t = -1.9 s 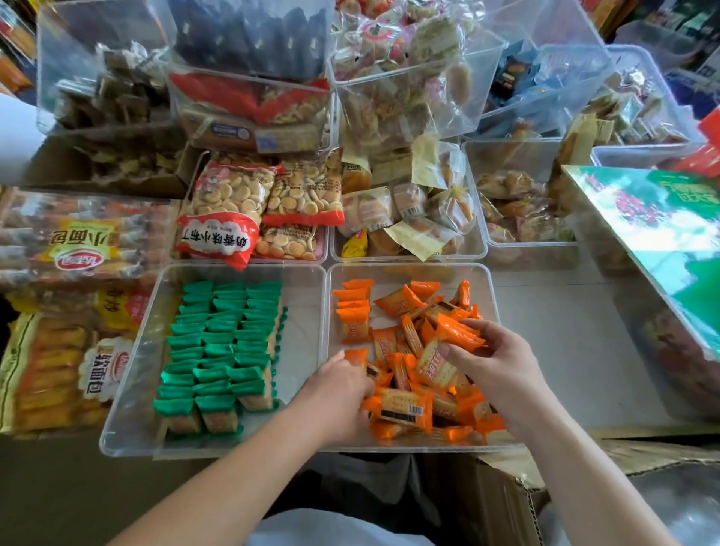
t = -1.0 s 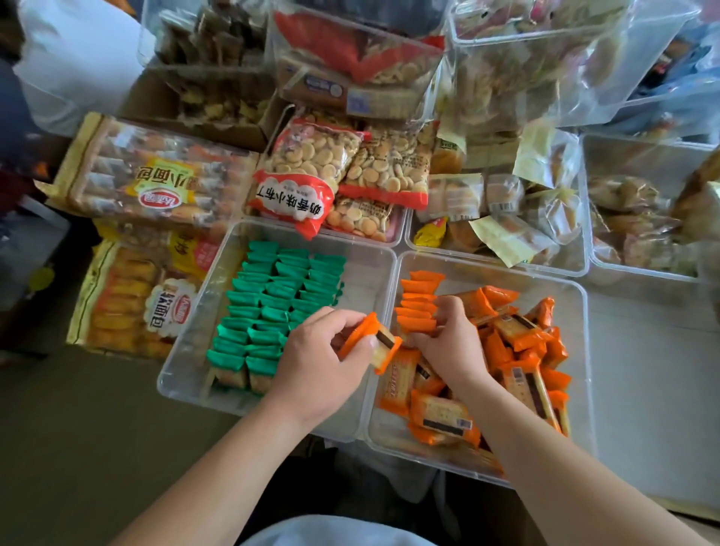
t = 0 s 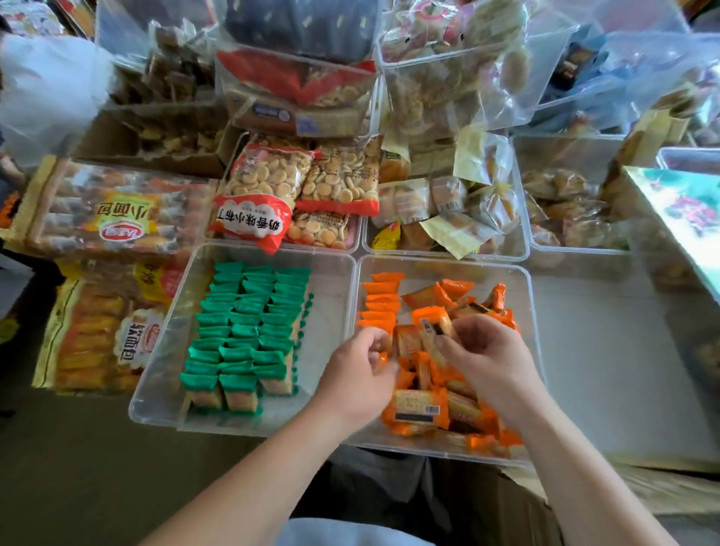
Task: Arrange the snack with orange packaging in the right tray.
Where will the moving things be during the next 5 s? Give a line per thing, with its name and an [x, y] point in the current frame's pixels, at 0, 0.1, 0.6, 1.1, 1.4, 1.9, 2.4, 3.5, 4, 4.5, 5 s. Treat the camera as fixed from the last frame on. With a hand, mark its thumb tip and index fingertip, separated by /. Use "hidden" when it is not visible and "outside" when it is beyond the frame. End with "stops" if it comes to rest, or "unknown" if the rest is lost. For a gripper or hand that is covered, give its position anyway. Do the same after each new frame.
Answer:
orange snack packet: [436, 334] [457, 339] [475, 345] [450, 340] [451, 346] [521, 352] [542, 372] [470, 383] [428, 358] [382, 341] [410, 323]
orange snack packet: hidden hidden hidden hidden [407, 385] [452, 367] [474, 381] [434, 410] stops
orange snack packet: [416, 408] [416, 408] [416, 408] [416, 408] [416, 408] [416, 408] [416, 408] [416, 408] [416, 408] [416, 408] [399, 401]
left hand: [396, 359]/[393, 335] [415, 377]/[402, 353] [424, 378]/[405, 360] [399, 392]/[399, 382] [409, 386]/[413, 366] [462, 380]/[443, 332] [470, 386]/[451, 349] [435, 356]/[425, 331] [412, 374]/[402, 365] [340, 373]/[342, 363] [397, 391]/[404, 374]
right hand: [435, 337]/[443, 336] [456, 338]/[465, 341] [477, 345]/[484, 346] [448, 335]/[458, 337] [444, 339]/[456, 341] [514, 363]/[536, 361] [500, 379]/[552, 326] [478, 377]/[492, 329] [455, 346]/[459, 335] [394, 330]/[393, 314] [422, 317]/[422, 306]

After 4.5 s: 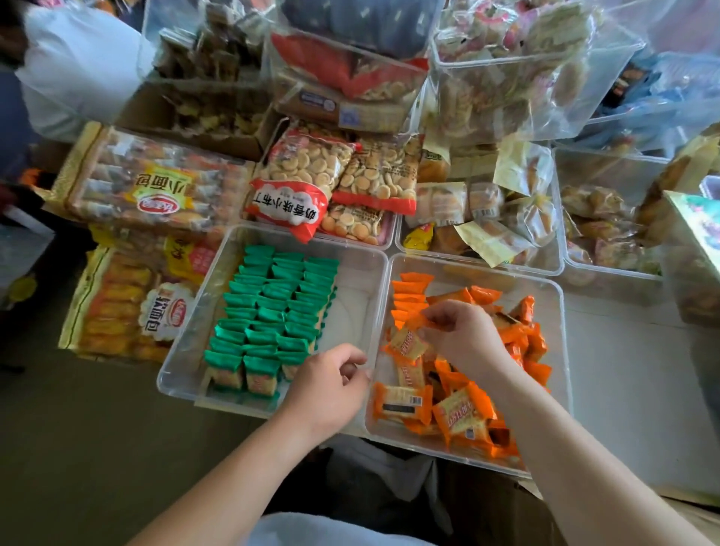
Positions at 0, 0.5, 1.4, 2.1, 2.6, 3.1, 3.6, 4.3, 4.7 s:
orange snack packet: [408, 341] [440, 325] [471, 339] [409, 347] stops
orange snack packet: [402, 402] [418, 405] [421, 400] [403, 399] [429, 374] [473, 365] [450, 368] [412, 347] [400, 350]
orange snack packet: hidden hidden hidden hidden [410, 411] [413, 423] [391, 387] [354, 381] [361, 386]
left hand: [366, 368]/[367, 359] [419, 392]/[426, 376] [433, 398]/[433, 387] [403, 397]/[395, 385] [396, 385]/[399, 366] [404, 456]/[396, 424] [373, 382]/[389, 348] [350, 367]/[332, 367] [382, 382]/[353, 386]
right hand: [421, 331]/[421, 316] [452, 322]/[453, 310] [481, 339]/[487, 326] [426, 334]/[426, 321] [456, 367]/[458, 347] [478, 368]/[479, 361] [449, 374]/[461, 354] [425, 344]/[429, 337] [415, 356]/[410, 341]

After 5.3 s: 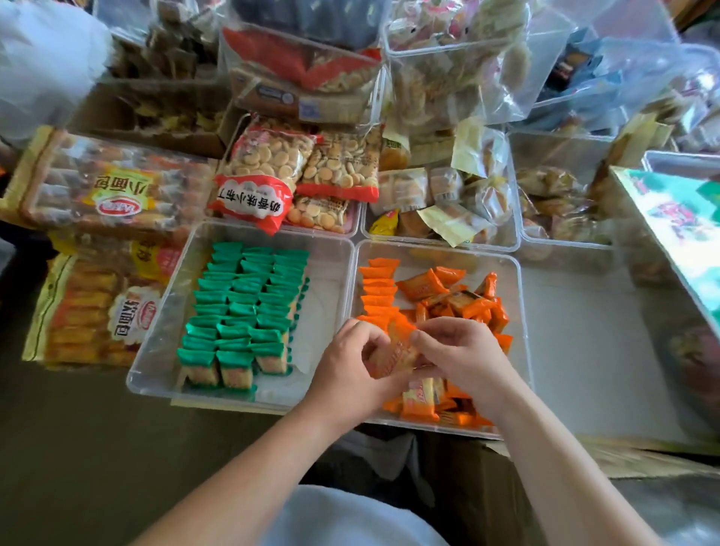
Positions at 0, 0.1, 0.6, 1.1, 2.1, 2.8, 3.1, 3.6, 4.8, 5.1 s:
orange snack packet: [420, 397] [420, 397] [422, 381] [428, 377] [392, 383] [352, 338] [330, 346] [373, 366] [328, 349] [329, 363]
orange snack packet: [394, 351] [414, 350] [466, 352] [471, 351] [449, 370] [422, 358] [419, 342] [407, 332] [321, 313] [321, 324]
orange snack packet: [360, 378] [360, 378] [360, 378] [360, 378] [360, 378] [360, 378] [360, 378] [360, 378] [360, 378] [357, 362]
left hand: [415, 373]/[387, 349] [397, 382]/[389, 349] [420, 393]/[410, 379] [428, 403]/[403, 387] [398, 373]/[402, 347] [355, 339]/[349, 333] [332, 333]/[331, 330] [364, 365]/[360, 335] [330, 337]/[323, 314] [330, 355]/[323, 331]
right hand: [411, 331]/[408, 331] [436, 330]/[432, 330] [488, 341]/[486, 339] [494, 343]/[492, 342] [477, 346]/[473, 343] [454, 344]/[450, 335] [439, 342]/[447, 305] [419, 349]/[423, 326] [410, 347]/[404, 335] [384, 367]/[391, 340]

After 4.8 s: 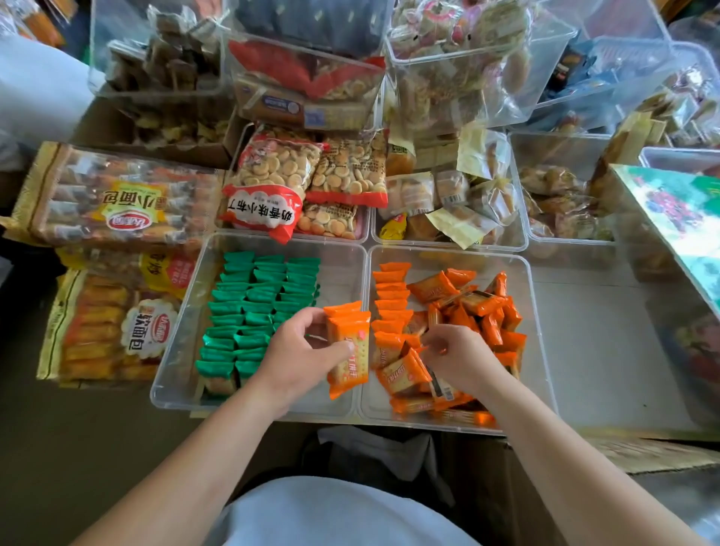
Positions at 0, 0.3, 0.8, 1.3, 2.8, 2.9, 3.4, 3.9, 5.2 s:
orange snack packet: [350, 356] [353, 371] [353, 365] [384, 364] stops
orange snack packet: [342, 321] [343, 332] [341, 327] [384, 330] [386, 350] stops
orange snack packet: [403, 373] [395, 374] [389, 359] hidden hidden hidden hidden hidden hidden
orange snack packet: [414, 405] [414, 405] [414, 405] [414, 405] [409, 405] [408, 405] [410, 407] [424, 413] [387, 399]
left hand: [351, 344]/[344, 322] [353, 362]/[344, 339] [351, 358]/[344, 335] [384, 365]/[379, 335] [392, 395]/[400, 380] [384, 396]/[396, 382] [386, 395]/[393, 381] [398, 391]/[405, 383] [366, 367]/[377, 364]
right hand: [427, 349]/[420, 337] [401, 370]/[405, 343] [397, 361]/[394, 344] [410, 336]/[398, 306] [405, 372]/[414, 391] [399, 371]/[420, 396] [423, 399]/[428, 416] [445, 410]/[445, 417] [405, 384]/[392, 376]

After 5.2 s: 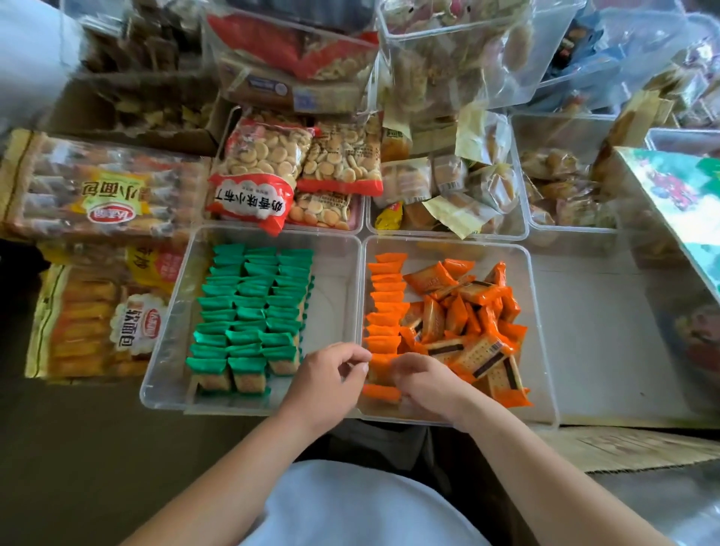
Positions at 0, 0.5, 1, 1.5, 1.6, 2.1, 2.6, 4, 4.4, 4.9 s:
orange snack packet: [430, 279] [430, 279] [430, 279] [430, 279] [430, 279] [448, 280] [438, 270] [416, 321] [406, 324] [429, 334]
orange snack packet: hidden [457, 268] [457, 268] [457, 268] [457, 268] [461, 270] [473, 268] [440, 330] [460, 335] [471, 327]
left hand: [361, 363]/[373, 360] [352, 371]/[362, 368] [369, 364]/[374, 350] [446, 310]/[437, 288] [456, 297]/[440, 279] [427, 286]/[437, 266] [440, 267]/[433, 265] [418, 339]/[418, 323] [395, 345]/[406, 313] [418, 328]/[420, 308]
right hand: [402, 379]/[388, 371] [387, 366]/[388, 360] [410, 351]/[413, 341] [467, 291]/[457, 289] [475, 282]/[465, 278] [466, 273]/[454, 256] [471, 271]/[471, 262] [447, 329]/[448, 318] [447, 354]/[478, 299] [454, 367]/[470, 294]

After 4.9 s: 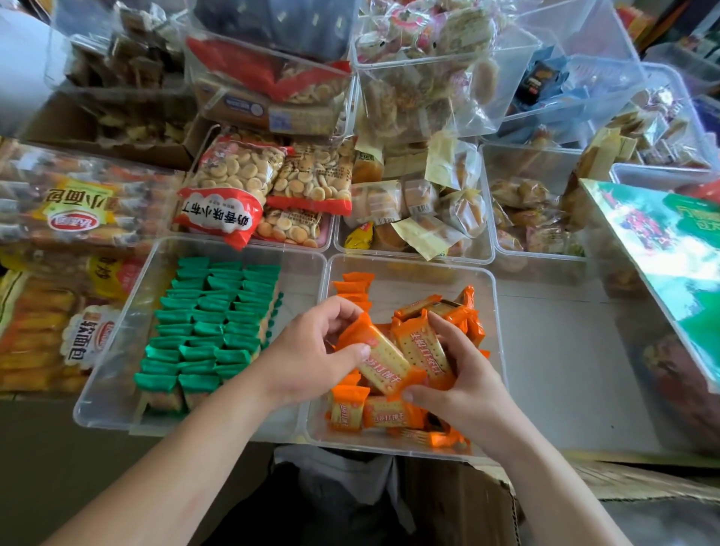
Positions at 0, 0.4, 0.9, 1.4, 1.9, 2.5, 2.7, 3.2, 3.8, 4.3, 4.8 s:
orange snack packet: [378, 355] [385, 360] [389, 359] [402, 350] [407, 292] [390, 298] [387, 291] [382, 300] stops
orange snack packet: [424, 349] [425, 358] [425, 340] [411, 316] [421, 269] [397, 284] [395, 279] [395, 285] stops
left hand: [368, 348]/[370, 326] [377, 351]/[383, 327] [374, 344]/[381, 326] [391, 331]/[395, 311] [344, 301]/[350, 287] [347, 308]/[352, 296] [365, 316]/[368, 301] [363, 324]/[367, 310] [345, 332]/[352, 322] [346, 335]/[352, 324] [356, 373]/[356, 349]
right hand: [404, 390]/[424, 314] [434, 358]/[428, 314] [423, 354]/[412, 316] [420, 312]/[411, 306] [417, 280]/[421, 260] [394, 298]/[398, 274] [393, 297]/[393, 275] [398, 300]/[405, 277] [381, 320]/[374, 312] [386, 352]/[387, 349] [384, 374]/[378, 337]

